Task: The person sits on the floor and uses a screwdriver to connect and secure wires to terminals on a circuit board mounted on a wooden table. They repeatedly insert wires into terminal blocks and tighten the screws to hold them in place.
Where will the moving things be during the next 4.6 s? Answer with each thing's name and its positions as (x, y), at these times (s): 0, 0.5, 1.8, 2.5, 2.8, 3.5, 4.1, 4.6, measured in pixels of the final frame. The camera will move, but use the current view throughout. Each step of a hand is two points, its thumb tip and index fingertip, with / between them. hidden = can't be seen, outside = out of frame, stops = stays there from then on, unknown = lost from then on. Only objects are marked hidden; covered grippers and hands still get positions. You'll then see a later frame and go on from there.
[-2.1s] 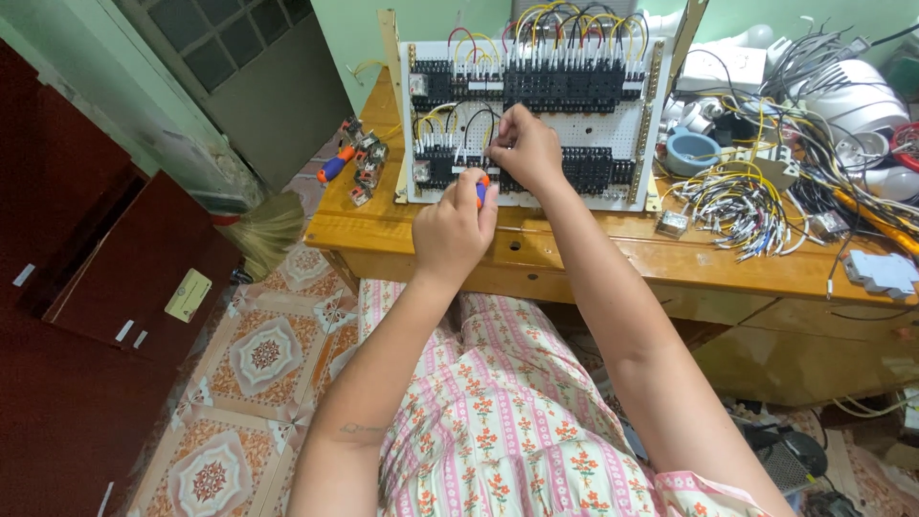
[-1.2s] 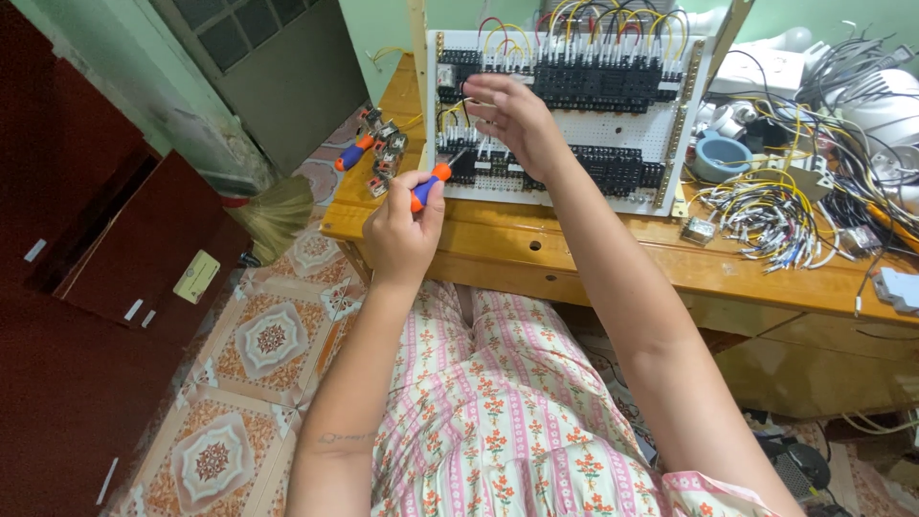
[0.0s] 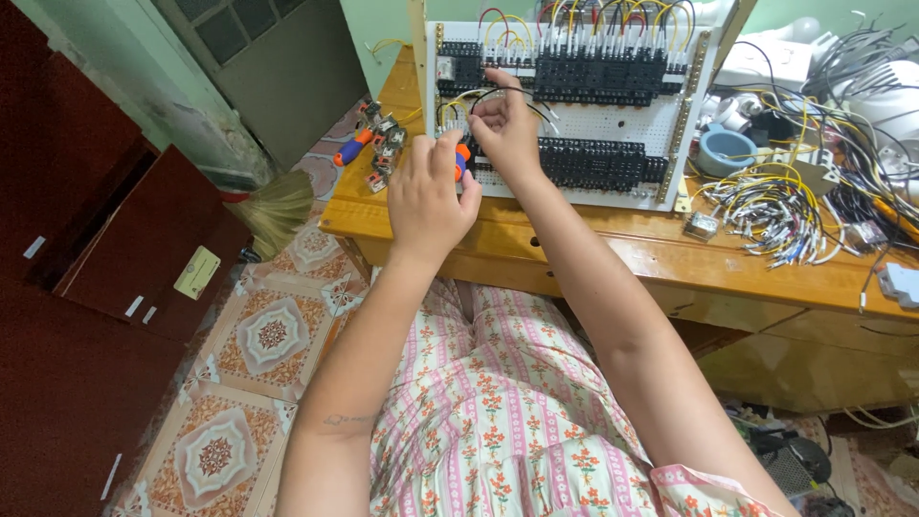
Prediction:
orange and blue screwdriver: (459, 159) (461, 152) (449, 154) (460, 159) (474, 176) (489, 186) (493, 181) (485, 186)
black jumper wire: (505, 89) (510, 96) (776, 149) hidden hidden hidden hidden hidden
short yellow jumper wire: hidden hidden (525, 121) (525, 121) (521, 123) (516, 118) (517, 116) (538, 95)
left hand: (466, 175)/(456, 135) (470, 162)/(455, 110) (467, 156)/(426, 107) (467, 165)/(463, 129) (483, 180)/(475, 159) (494, 192)/(491, 171) (508, 184)/(491, 155) (496, 189)/(484, 167)
right hand: (471, 116)/(485, 73) (470, 104)/(463, 104) (788, 146)/(774, 148) (686, 129)/(683, 113) (523, 139)/(520, 137) (497, 137)/(511, 141) (505, 132)/(512, 140) (525, 111)/(524, 121)

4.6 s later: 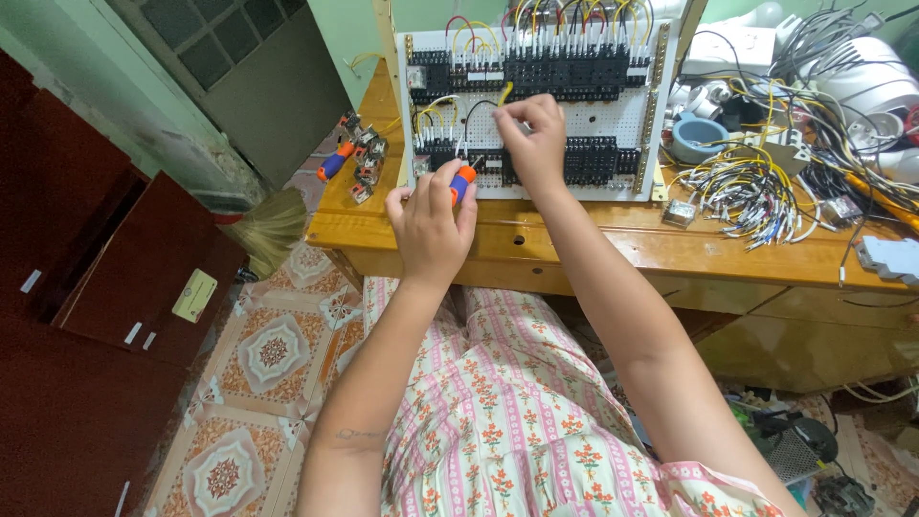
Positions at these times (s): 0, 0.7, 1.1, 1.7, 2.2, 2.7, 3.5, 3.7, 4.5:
orange and blue screwdriver: (461, 184) (425, 189) (434, 188) (450, 187) (447, 183) (438, 182) (408, 249) (407, 261) (431, 322)
black jumper wire: (482, 101) (482, 101) (482, 101) (467, 112) (456, 114) (459, 107) (731, 139) (717, 164) hidden
short yellow jumper wire: (505, 92) (761, 155) hidden hidden hidden hidden hidden hidden hidden
left hand: (472, 186)/(458, 166) (440, 192)/(419, 174) (444, 192)/(430, 176) (452, 189)/(449, 172) (459, 177)/(447, 168) (450, 183)/(433, 164) (387, 253)/(390, 247) (386, 268)/(386, 260) (420, 332)/(424, 314)
right hand: (497, 110)/(497, 120) (760, 173)/(749, 181) (598, 141)/(595, 152) (470, 132)/(466, 130) (462, 140)/(463, 136) (470, 120)/(466, 122) (728, 146)/(713, 140) (713, 161)/(701, 161) (490, 173)/(487, 148)

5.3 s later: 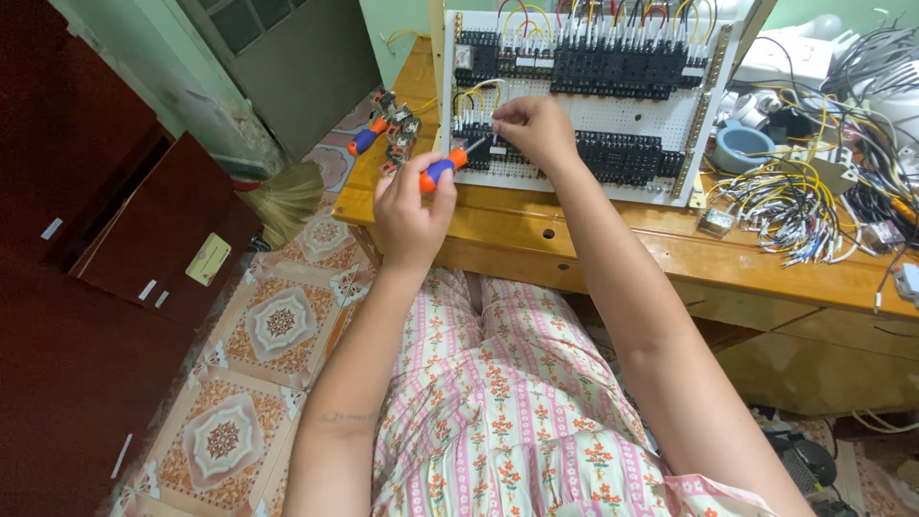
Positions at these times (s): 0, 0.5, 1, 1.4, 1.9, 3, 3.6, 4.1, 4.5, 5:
orange and blue screwdriver: (445, 167) (463, 169) (483, 163) (476, 163) (441, 156) (430, 150) (443, 147) (437, 148) (428, 146) (434, 142)
white jumper wire: (488, 82) (488, 76) (487, 75) (487, 73) (497, 60) (483, 83) stops
left hand: (448, 173)/(442, 157) (470, 174)/(462, 159) (481, 176)/(483, 152) (488, 162)/(475, 146) (451, 159)/(427, 126) (436, 145)/(422, 122) (449, 141)/(444, 123) (456, 146)/(425, 111) (437, 150)/(422, 117) (442, 142)/(430, 116)
right hand: (498, 128)/(495, 119) (496, 124)/(500, 117) (495, 123)/(498, 119) (495, 120)/(499, 112) (524, 93)/(531, 75) (454, 119)/(462, 116) (460, 114)/(463, 119) (459, 114)/(463, 117) (465, 106)/(469, 108) (488, 99)/(490, 107)

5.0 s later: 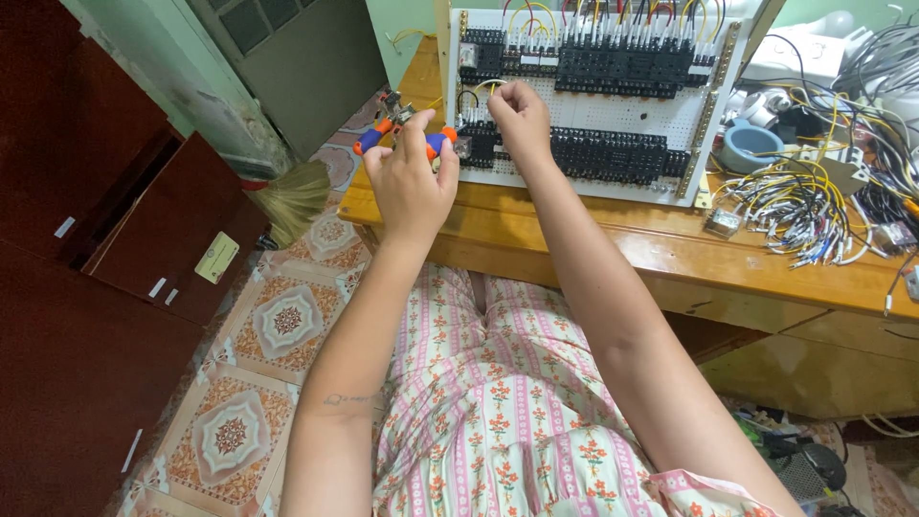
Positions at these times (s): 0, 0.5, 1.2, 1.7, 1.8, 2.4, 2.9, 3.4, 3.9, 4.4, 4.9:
orange and blue screwdriver: (438, 142) (444, 139) (436, 141) (420, 131) (418, 130) (429, 294) stops
white jumper wire: (490, 82) (496, 77) (482, 67) (493, 51) (502, 50) (859, 169) (820, 186) hidden hidden hidden hidden
left hand: (446, 143)/(435, 116) (450, 141)/(446, 117) (447, 133)/(433, 118) (424, 123)/(414, 110) (410, 130)/(406, 116) (408, 280)/(430, 280) (411, 292)/(433, 289) (404, 291)/(424, 285) stops
right hand: (493, 100)/(495, 107) (494, 87)/(507, 99) (489, 56)/(489, 63) (511, 44)/(510, 45) (526, 46)/(524, 45) (863, 170)/(859, 178) (822, 180)/(832, 175) (589, 176)/(593, 147) (550, 173)/(567, 128) (556, 178)/(564, 130) (559, 182)/(566, 137)

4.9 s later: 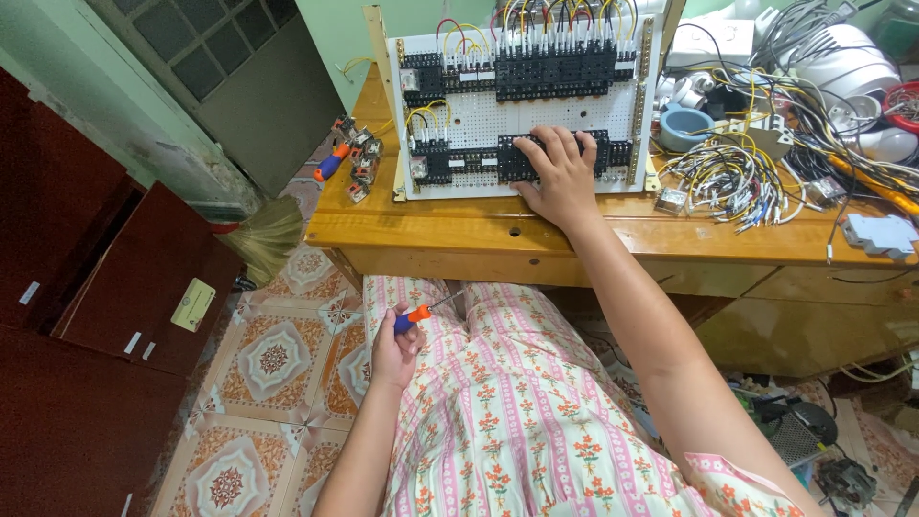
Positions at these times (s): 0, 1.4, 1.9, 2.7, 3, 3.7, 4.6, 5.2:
orange and blue screwdriver: (412, 317) (405, 312) (406, 315) (413, 315) (412, 313) (411, 321) (387, 286) (419, 177)
left hand: (389, 311)/(407, 302) (388, 313)/(402, 303) (387, 314)/(402, 307) (398, 323)/(397, 305) (400, 323)/(397, 303) (392, 317)/(398, 304) (372, 283)/(369, 277) (426, 178)/(413, 169)
right hand: (518, 186)/(517, 142) (520, 191)/(518, 147) (518, 190)/(518, 147) (521, 195)/(519, 151) (522, 193)/(519, 150) (520, 194)/(519, 150) (509, 192)/(518, 150) (445, 144)/(449, 143)

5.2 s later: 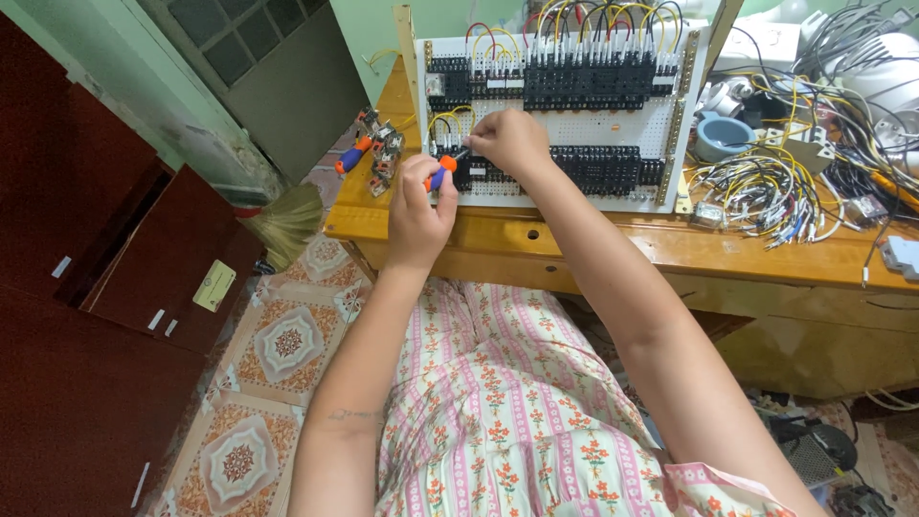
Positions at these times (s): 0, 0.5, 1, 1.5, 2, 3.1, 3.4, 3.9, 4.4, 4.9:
orange and blue screwdriver: (441, 172) (459, 168) (456, 166) (453, 165) (407, 165) (431, 172) (422, 168) (417, 170) stops
yellow jumper wire: (459, 109) (461, 108) (464, 108) (466, 97) (459, 99) (460, 109) (452, 110) (451, 107) (446, 105) (447, 90)
left hand: (448, 174)/(436, 164) (465, 165)/(460, 163) (463, 167)/(447, 136) (456, 168)/(449, 142) (411, 167)/(403, 160) (437, 171)/(426, 145) (428, 167)/(405, 139) (426, 173)/(381, 129) (424, 155)/(400, 136) (420, 167)/(397, 127)
right hand: (469, 138)/(473, 137) (467, 138)/(470, 139) (470, 136)/(474, 138) (482, 115)/(480, 123) (480, 124)/(481, 134) (474, 148)/(471, 114) (462, 109)/(460, 109) (461, 101)/(458, 111) (452, 99)/(448, 98) (454, 84)/(457, 99)

